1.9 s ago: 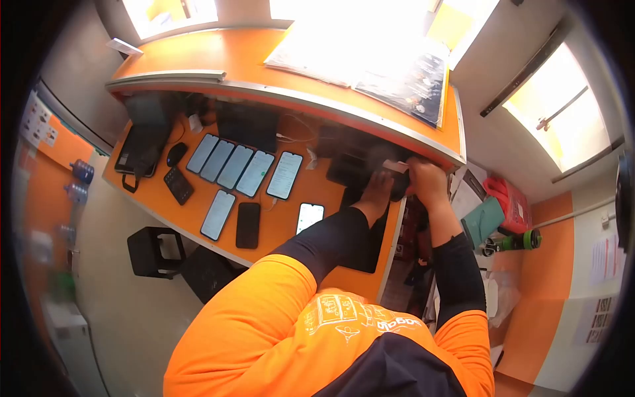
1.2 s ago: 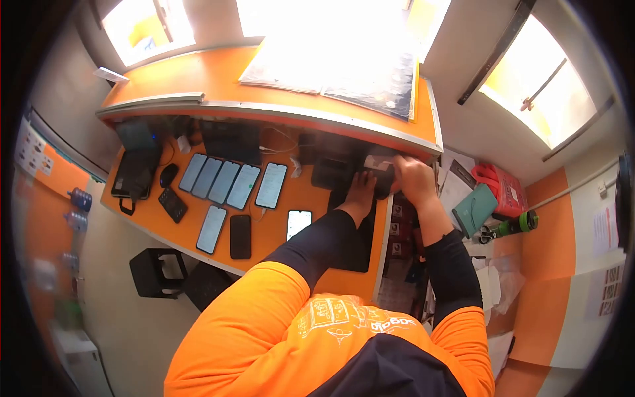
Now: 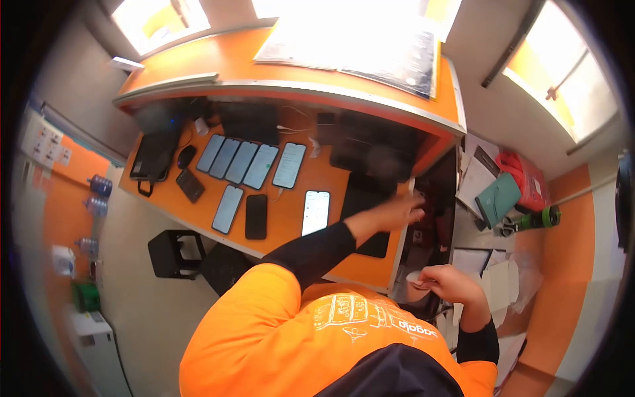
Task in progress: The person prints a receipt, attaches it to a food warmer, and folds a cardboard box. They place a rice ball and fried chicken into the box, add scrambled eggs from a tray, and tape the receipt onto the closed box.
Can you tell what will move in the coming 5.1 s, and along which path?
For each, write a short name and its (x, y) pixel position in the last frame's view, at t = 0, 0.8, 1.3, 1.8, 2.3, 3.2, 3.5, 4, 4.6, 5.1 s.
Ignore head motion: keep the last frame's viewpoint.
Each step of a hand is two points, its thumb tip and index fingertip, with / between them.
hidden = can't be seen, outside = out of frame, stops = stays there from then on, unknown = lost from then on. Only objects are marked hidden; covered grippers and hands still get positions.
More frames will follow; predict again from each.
long printed receipt with QR code: (419, 281) (414, 321) outside outside outside outside outside outside hidden hidden
left hand: (420, 218)/(422, 195) (408, 298)/(410, 296) outside outside outside outside outside unknown
right hand: (424, 286)/(422, 282) (433, 365)/(434, 364) outside outside outside unknown

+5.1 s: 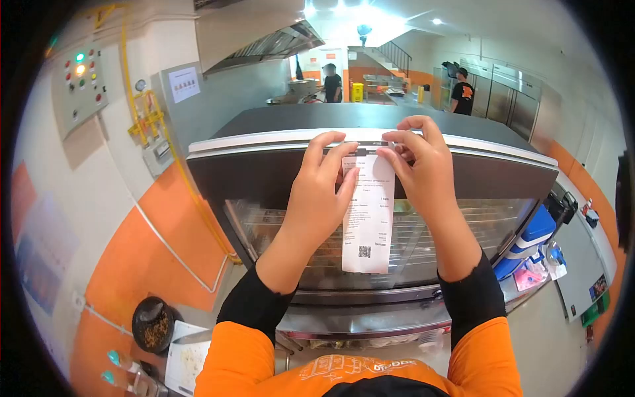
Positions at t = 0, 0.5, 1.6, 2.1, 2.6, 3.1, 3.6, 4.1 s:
long printed receipt with QR code: (368, 210) (369, 209) (360, 188) (355, 192) stops
left hand: (354, 172)/(354, 147) (353, 170)/(359, 144) (345, 169)/(340, 134) (347, 177)/(329, 128) (335, 371)/(326, 360) outside outside outside
right hand: (383, 150)/(391, 137) (384, 156)/(384, 145) (379, 166)/(371, 143) (406, 188)/(402, 154) (410, 335)/(408, 332) (391, 379)/(391, 379) outside (339, 382)/(338, 372)

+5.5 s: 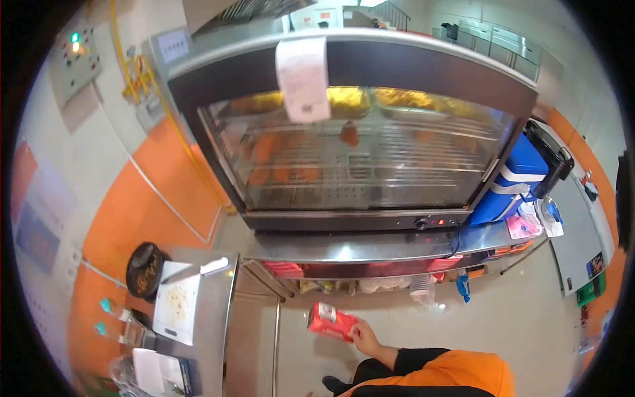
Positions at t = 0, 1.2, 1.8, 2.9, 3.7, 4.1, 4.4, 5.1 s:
red and white cardboard food box: (332, 322) (330, 320) outside hidden hidden hidden outside outside
left hand: (327, 385)/(305, 376) (287, 368)/(285, 341) unknown
right hand: (350, 333)/(352, 335) (367, 280)/(332, 289) outside unknown

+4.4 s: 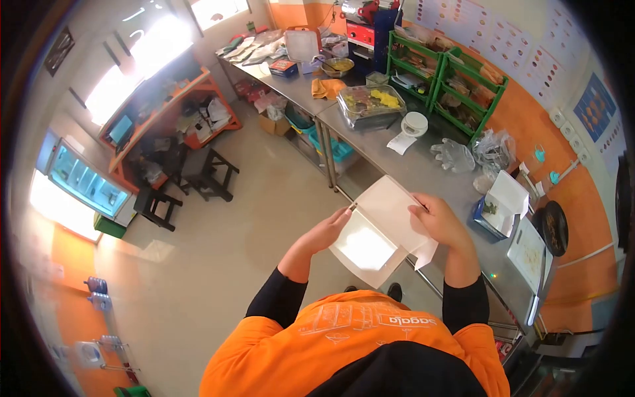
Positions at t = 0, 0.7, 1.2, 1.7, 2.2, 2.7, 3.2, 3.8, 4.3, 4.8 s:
red and white cardboard food box: (382, 230) (402, 227) (406, 229) (394, 224) (338, 172) (317, 184) (365, 158) (420, 117) (428, 113) (439, 116)
left hand: (347, 210)/(351, 208) (360, 213)/(362, 207) (361, 214)/(361, 202) (357, 212)/(352, 184) (299, 209)/(275, 186) (295, 190)/(280, 168) (333, 143)/(338, 147) (376, 115)/(373, 118) (381, 135)/(384, 132) (409, 126)/(406, 114)
right hand: (410, 208)/(405, 198) (362, 268)/(364, 239) (358, 266)/(358, 235) (368, 263)/(382, 230) (397, 221)/(378, 218) (381, 210)/(363, 207) (413, 170)/(407, 165) (436, 125)/(430, 129) (439, 119)/(435, 124) (450, 124)/(444, 129)

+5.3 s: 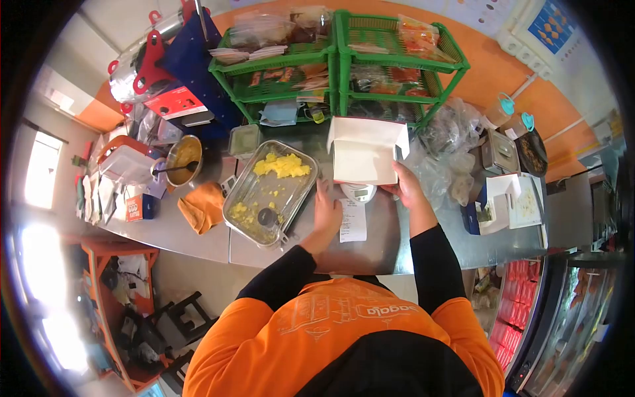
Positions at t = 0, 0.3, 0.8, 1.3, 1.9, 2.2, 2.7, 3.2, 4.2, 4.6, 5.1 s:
left hand: (335, 201)/(317, 178) (317, 244)/(316, 224) (314, 284)/(319, 279) (405, 299)/(408, 295) (441, 351)/(441, 345) (476, 357)/(477, 352) outside unknown
right hand: (394, 160)/(385, 163) (395, 160)/(390, 157) (413, 275)/(415, 269) (358, 377)/(352, 379) outside outside unknown

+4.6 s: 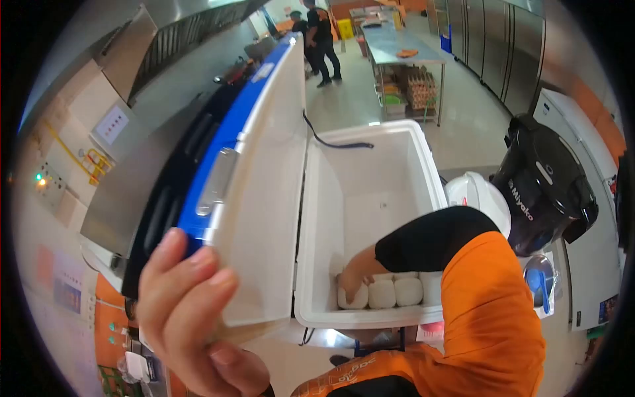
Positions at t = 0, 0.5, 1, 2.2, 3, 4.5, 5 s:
blue cooler lid: (250, 189) (287, 127) (360, 233) hidden hidden hidden hidden
white wrapped rice ball: (352, 295) (364, 295) (519, 183) outside outside outside outside
left hand: (225, 364)/(205, 267) (286, 340)/(301, 282) (463, 317)/(472, 305) outside outside outside outside
right hand: (349, 303)/(352, 290) (346, 304)/(350, 296) (527, 155)/(508, 160) outside outside outside outside

